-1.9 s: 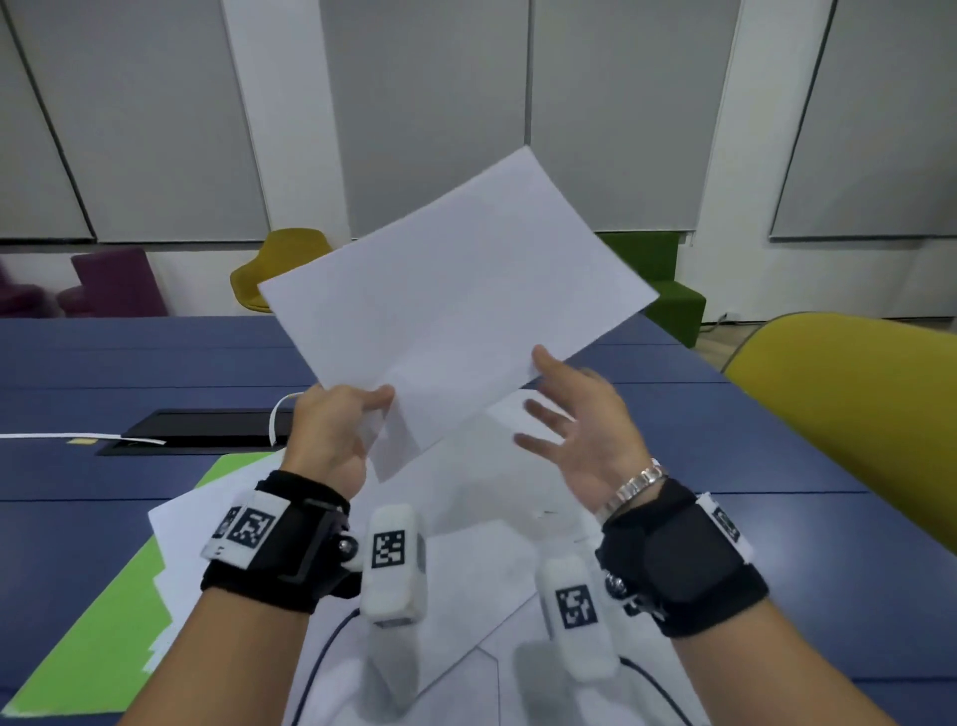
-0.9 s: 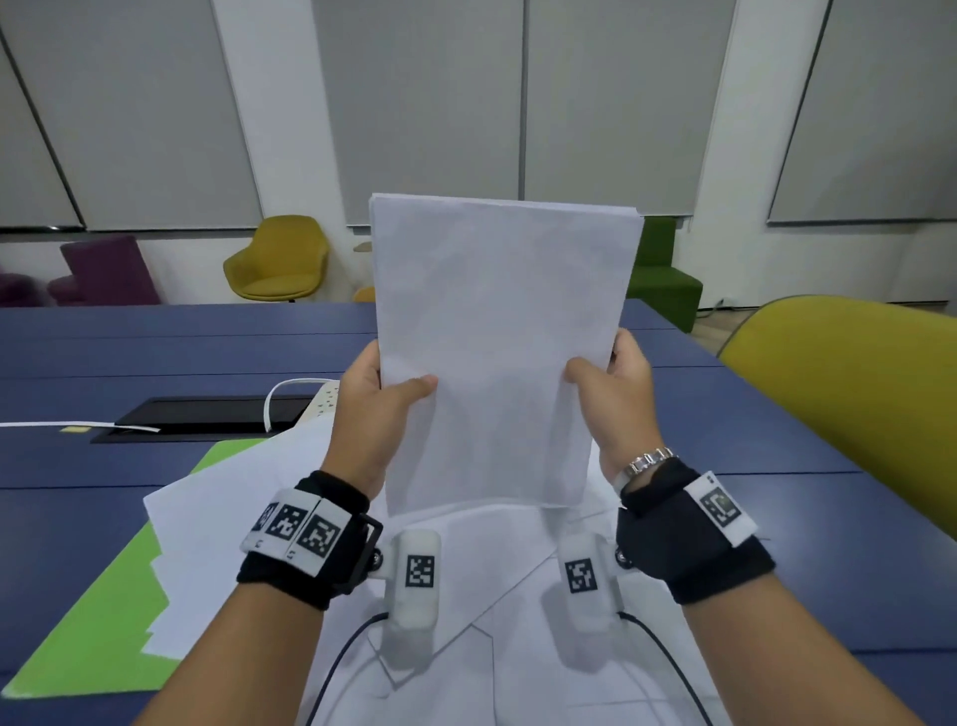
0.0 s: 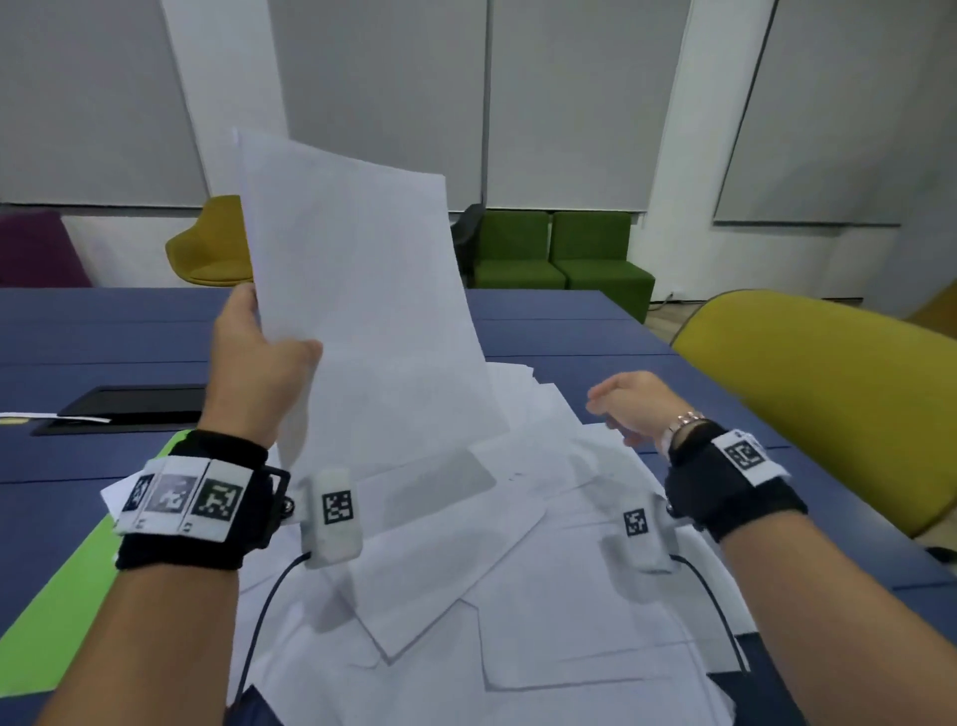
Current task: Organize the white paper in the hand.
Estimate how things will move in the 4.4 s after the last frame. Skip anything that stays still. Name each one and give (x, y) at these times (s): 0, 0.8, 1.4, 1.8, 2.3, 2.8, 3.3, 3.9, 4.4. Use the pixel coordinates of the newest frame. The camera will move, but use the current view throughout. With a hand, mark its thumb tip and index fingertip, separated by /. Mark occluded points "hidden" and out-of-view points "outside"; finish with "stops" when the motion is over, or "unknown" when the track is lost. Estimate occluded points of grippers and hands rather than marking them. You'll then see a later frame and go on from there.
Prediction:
stack of white paper: (374, 307) (378, 302) (380, 316) (374, 330) (452, 334) (480, 326) (477, 334) (484, 357) (489, 367)
bunch of loose white sheets: (541, 419) (531, 412) (585, 391) (673, 228) hidden hidden hidden hidden hidden
left hand: (316, 347)/(301, 290) (322, 344)/(312, 291) (325, 347)/(318, 292) (308, 357)/(308, 307) (368, 315)/(365, 321) (396, 384)/(395, 321) (422, 355)/(374, 302) (421, 358)/(398, 344) (431, 374)/(407, 341)
right hand: (594, 405)/(589, 405) (589, 423)/(598, 419) (677, 351)/(674, 356) (783, 251)/(792, 284) (575, 351)/(591, 383) (559, 337)/(566, 303) (537, 346)/(579, 303) (546, 385)/(547, 350) (548, 373)/(555, 351)

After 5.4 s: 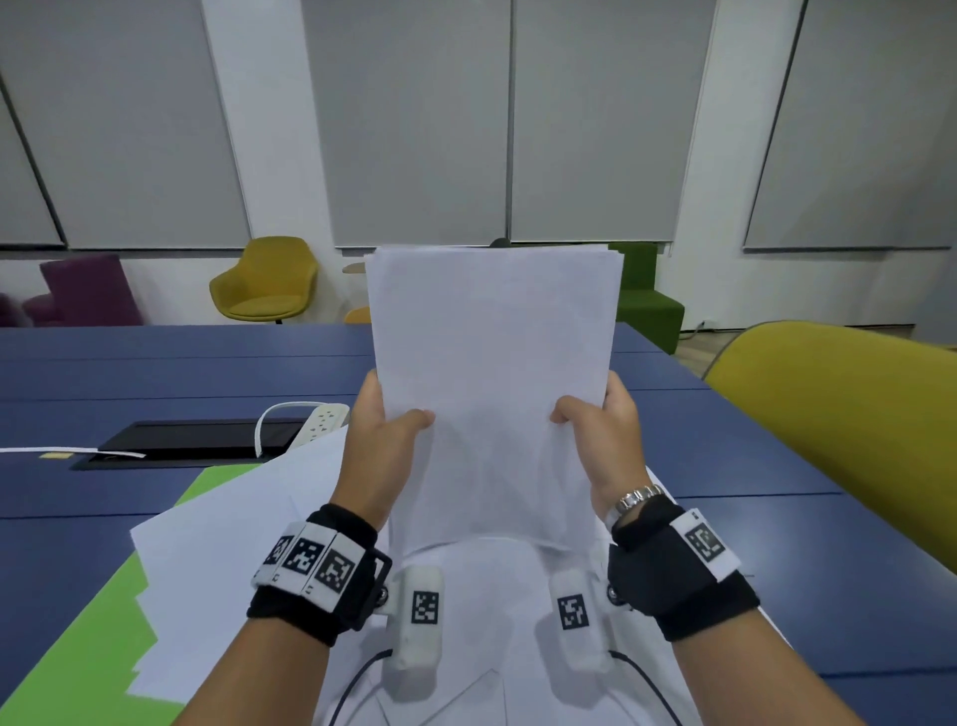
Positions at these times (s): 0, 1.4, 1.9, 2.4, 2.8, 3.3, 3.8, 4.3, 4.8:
stack of white paper: (493, 394) (504, 398) (510, 398) (500, 397) (499, 428) (423, 342) (386, 313) (367, 313) (355, 332)
bunch of loose white sheets: hidden hidden hidden hidden hidden (552, 469) (552, 469) (575, 414) (590, 297)
left hand: (425, 418)/(422, 371) (435, 460)/(438, 413) (400, 370)/(417, 356) (388, 410)/(386, 374) (402, 448)/(408, 417) (347, 393)/(336, 357) (328, 376)/(312, 340) (313, 373)/(296, 341) (316, 392)/(305, 362)
right hand: (558, 414)/(565, 391) (564, 437)/(567, 413) (587, 347)/(594, 289) (590, 394)/(601, 372) (589, 441)/(594, 405) (665, 393)/(657, 382) (585, 510)/(622, 491) (641, 458)/(631, 454) (608, 387)/(616, 368)

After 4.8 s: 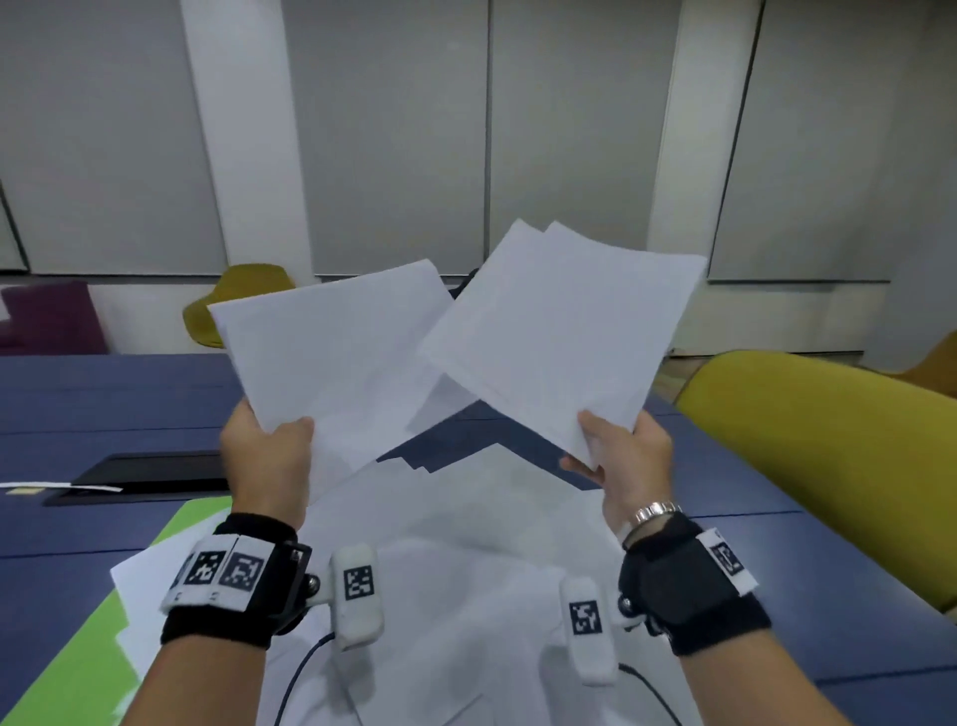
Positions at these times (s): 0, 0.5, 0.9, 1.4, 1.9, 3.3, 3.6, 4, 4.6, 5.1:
stack of white paper: (347, 364) (482, 463) (516, 462) (510, 463) (488, 466) (492, 470) (488, 442) (484, 459) (487, 464) (458, 349)
bunch of loose white sheets: (568, 332) (526, 476) (530, 454) (515, 448) hidden hidden hidden hidden hidden hidden
left hand: (308, 423)/(299, 393) (364, 470)/(380, 439) (393, 467)/(409, 448) (361, 410)/(407, 424) (388, 472)/(380, 436) (390, 479)/(386, 438) (388, 452)/(383, 410) (389, 479)/(387, 443) (397, 489)/(402, 452) (393, 419)/(379, 392)
right hand: (586, 415)/(593, 397) (644, 458)/(647, 461) (634, 411)/(646, 395) (619, 402)/(645, 372) (596, 439)/(600, 408) (599, 464)/(595, 440) (589, 437)/(587, 403) (581, 472)/(582, 448) (586, 482)/(581, 465) (549, 381)/(547, 396)

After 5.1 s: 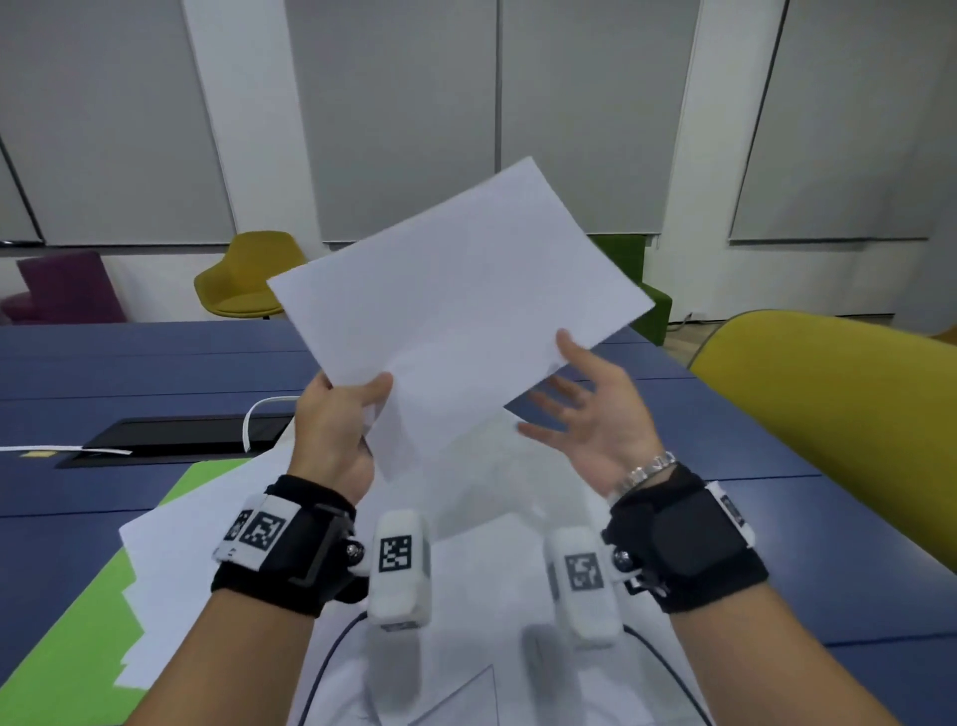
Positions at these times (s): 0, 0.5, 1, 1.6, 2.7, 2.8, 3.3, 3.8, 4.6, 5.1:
stack of white paper: (456, 307) (509, 382) (486, 387) (484, 389) (417, 310) (420, 311) (430, 326) (425, 331) (406, 361) (514, 427)
bunch of loose white sheets: hidden hidden hidden hidden (644, 588) (646, 592) (631, 607) (618, 612) (669, 372) (562, 405)
left hand: (388, 380)/(374, 353) (390, 377)/(382, 352) (417, 416)/(414, 384) (418, 445)/(424, 391) (376, 384)/(361, 328) (377, 385)/(362, 328) (387, 390)/(375, 338) (384, 392)/(373, 343) (356, 410)/(360, 366) (411, 438)/(428, 383)
right hand: (550, 338)/(550, 356) (573, 389)/(575, 347) (549, 410)/(552, 379) (547, 435)/(540, 410) (634, 524)/(664, 505) (658, 528)/(679, 505) (625, 554)/(657, 522) (606, 548)/(629, 521) (766, 334)/(760, 346) (623, 370)/(630, 344)

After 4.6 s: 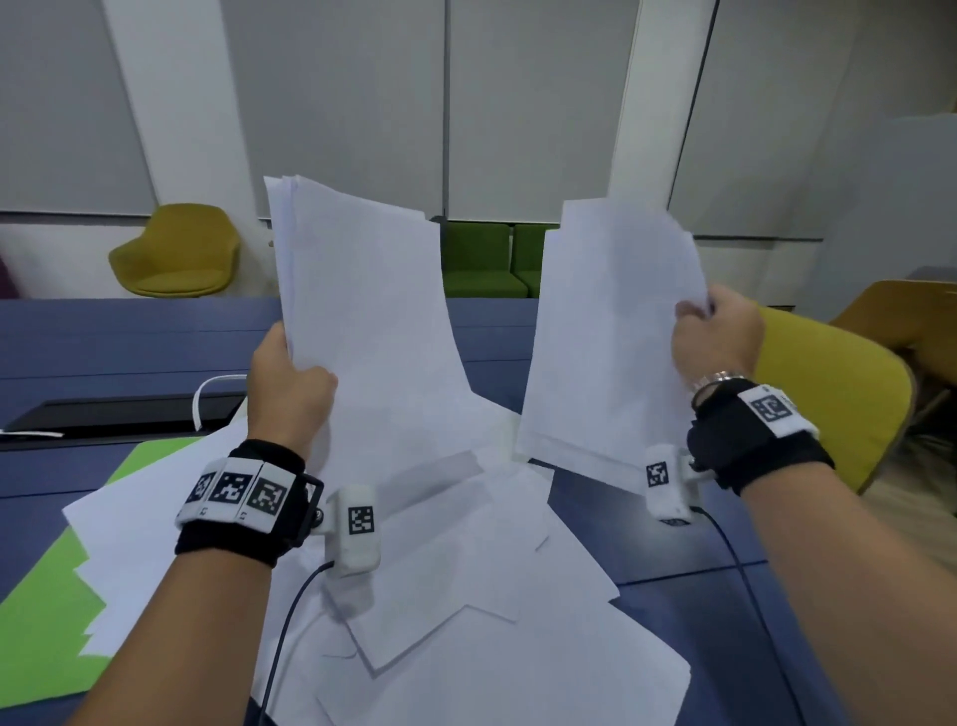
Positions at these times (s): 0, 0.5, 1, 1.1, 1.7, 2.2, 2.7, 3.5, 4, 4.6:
stack of white paper: (374, 332) (477, 394) (481, 337) (477, 319) (460, 360) (462, 327) (458, 352) (459, 343) (480, 353) (462, 393)
bunch of loose white sheets: (613, 344) (520, 374) hidden hidden hidden hidden hidden hidden hidden hidden
left hand: (324, 380)/(328, 337) (380, 406)/(396, 353) (413, 368)/(406, 333) (407, 369)/(398, 329) (411, 372)/(384, 352) (391, 361)/(379, 320) (391, 382)/(388, 346) (379, 376)/(382, 344) (387, 329)/(364, 264) (361, 397)/(351, 376)
right hand: (692, 310)/(687, 321) (574, 342)/(580, 319) (548, 312)/(559, 293) (542, 306)/(560, 286) (522, 378)/(529, 349) (529, 347)/(538, 322) (518, 365)/(521, 340) (512, 360)/(541, 325) (553, 310)/(557, 288) (554, 386)/(555, 356)

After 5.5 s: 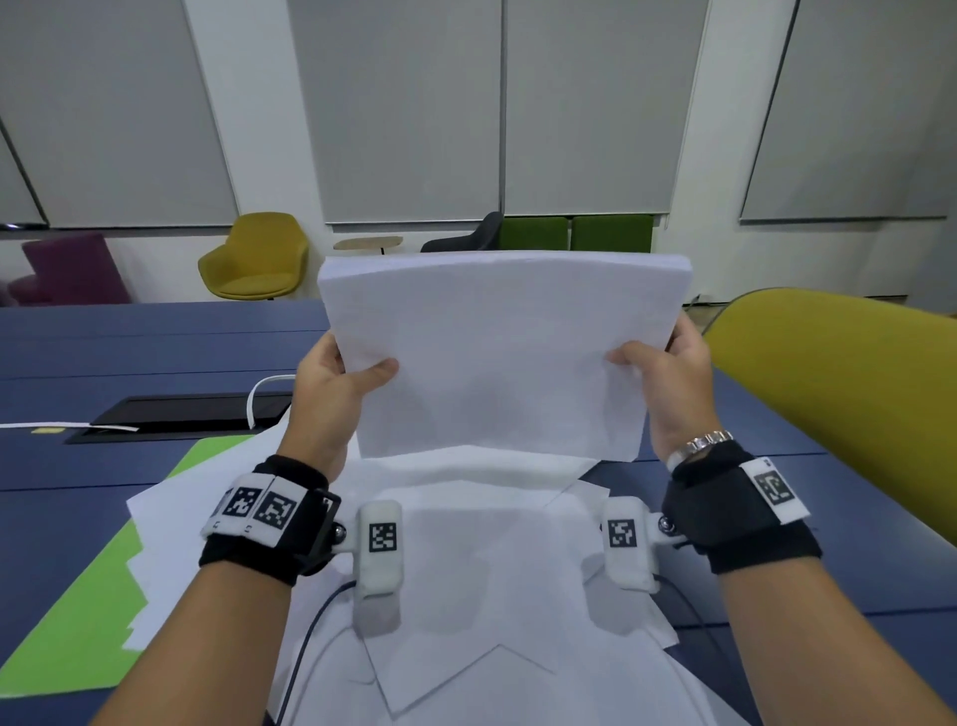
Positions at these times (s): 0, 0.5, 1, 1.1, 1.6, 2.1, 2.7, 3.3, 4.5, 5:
stack of white paper: (504, 356) (501, 384) (501, 409) (502, 404) (454, 300) (539, 299) (491, 370) (289, 242) (284, 234) (291, 245)
bunch of loose white sheets: hidden hidden hidden hidden hidden hidden (439, 625) (439, 625) (334, 671) outside
left hand: (391, 369)/(383, 330) (395, 395)/(394, 358) (396, 415)/(403, 380) (394, 404)/(402, 371) (382, 375)/(380, 362) (339, 302)/(387, 322) (418, 388)/(428, 358) (288, 312)/(268, 287) (274, 299)/(249, 266) (281, 309)/(258, 274)
right hand: (614, 358)/(625, 318) (613, 377)/(616, 351) (604, 416)/(602, 393) (606, 412)/(604, 388) (498, 332)/(523, 335) (592, 334)/(617, 286) (557, 375)/(564, 323) (545, 462)/(591, 457) (485, 593)/(507, 507) (415, 630)/(420, 573)

